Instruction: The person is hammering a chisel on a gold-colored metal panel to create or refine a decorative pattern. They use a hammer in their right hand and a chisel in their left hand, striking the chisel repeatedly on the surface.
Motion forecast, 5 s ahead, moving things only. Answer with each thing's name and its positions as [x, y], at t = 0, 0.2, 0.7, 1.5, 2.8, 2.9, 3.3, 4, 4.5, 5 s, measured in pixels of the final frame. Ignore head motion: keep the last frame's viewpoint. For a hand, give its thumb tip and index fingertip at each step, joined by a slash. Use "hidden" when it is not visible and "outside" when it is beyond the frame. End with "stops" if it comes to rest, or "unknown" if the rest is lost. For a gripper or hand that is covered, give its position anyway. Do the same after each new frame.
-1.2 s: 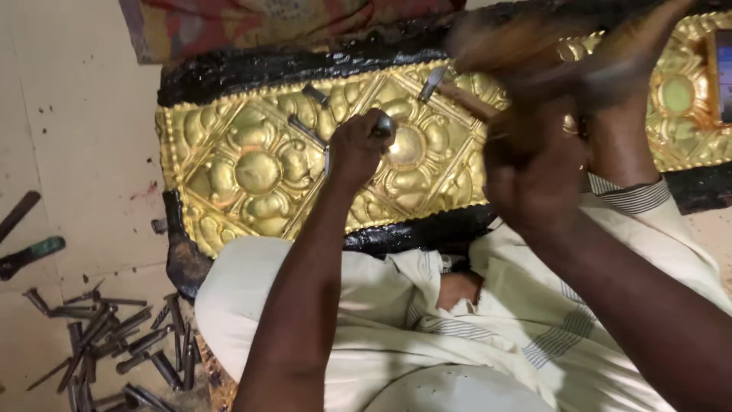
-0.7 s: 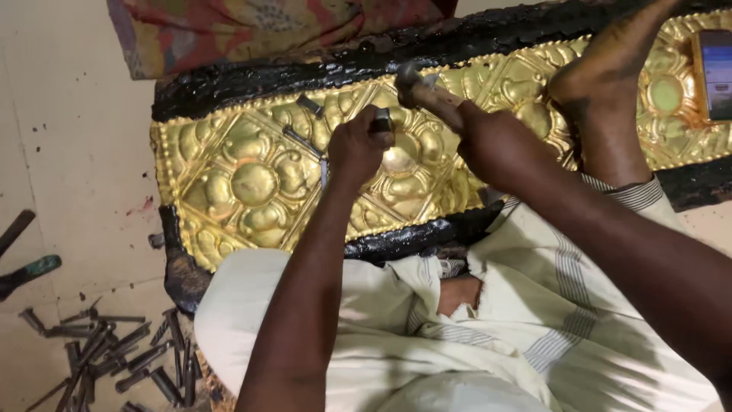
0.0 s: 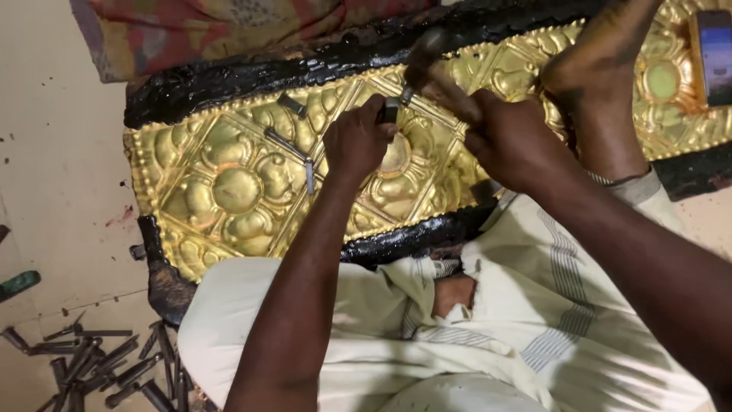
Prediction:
ball-peen hammer with wooden handle: [455, 96] [460, 99] [510, 95] [422, 118] [441, 138] [448, 121] [494, 95] [540, 78] [462, 131] [540, 129]
steel chisel punch: [389, 113] [395, 116] [375, 104] [366, 118] [382, 137] [379, 132] [386, 126] [395, 105] [402, 121] [415, 126]
left hand: [397, 125]/[386, 103] [402, 127]/[389, 103] [386, 119]/[376, 98] [378, 130]/[374, 123] [381, 147]/[379, 137] [385, 139]/[381, 125] [388, 132]/[381, 117] [394, 128]/[389, 112] [406, 134]/[404, 119] [405, 140]/[411, 131]
right hand: [482, 129]/[483, 110] [476, 124]/[479, 105] [498, 136]/[508, 124] [458, 139]/[455, 115] [471, 170]/[469, 145] [473, 166]/[467, 136] [483, 146]/[491, 122] [489, 124]/[502, 105] [491, 160]/[496, 134] [491, 178]/[496, 163]

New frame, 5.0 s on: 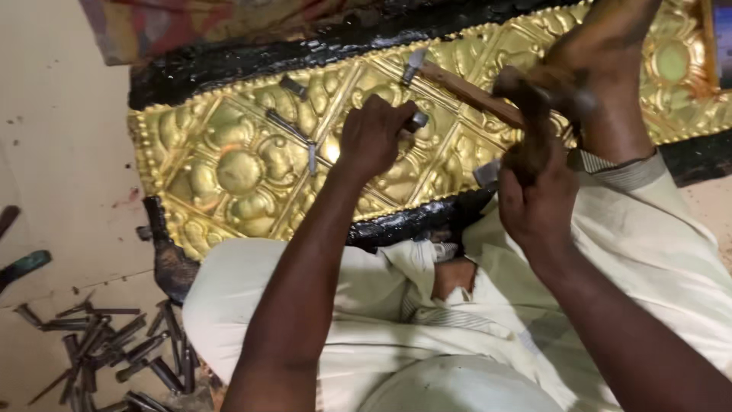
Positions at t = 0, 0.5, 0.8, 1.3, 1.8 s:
ball-peen hammer with wooden handle: [538, 126] [537, 118] [463, 155] [446, 167] [515, 110]
steel chisel punch: [415, 121] [391, 118] [397, 135] [395, 142] [309, 96]
left hand: [405, 134]/[410, 125] [393, 123]/[392, 108] [397, 139]/[405, 125] [389, 144]/[397, 137] [313, 107]/[311, 96]
right hand: [489, 174]/[494, 158] [517, 166]/[537, 149] [477, 183]/[484, 155] [467, 193]/[472, 169] [508, 139]/[524, 124]

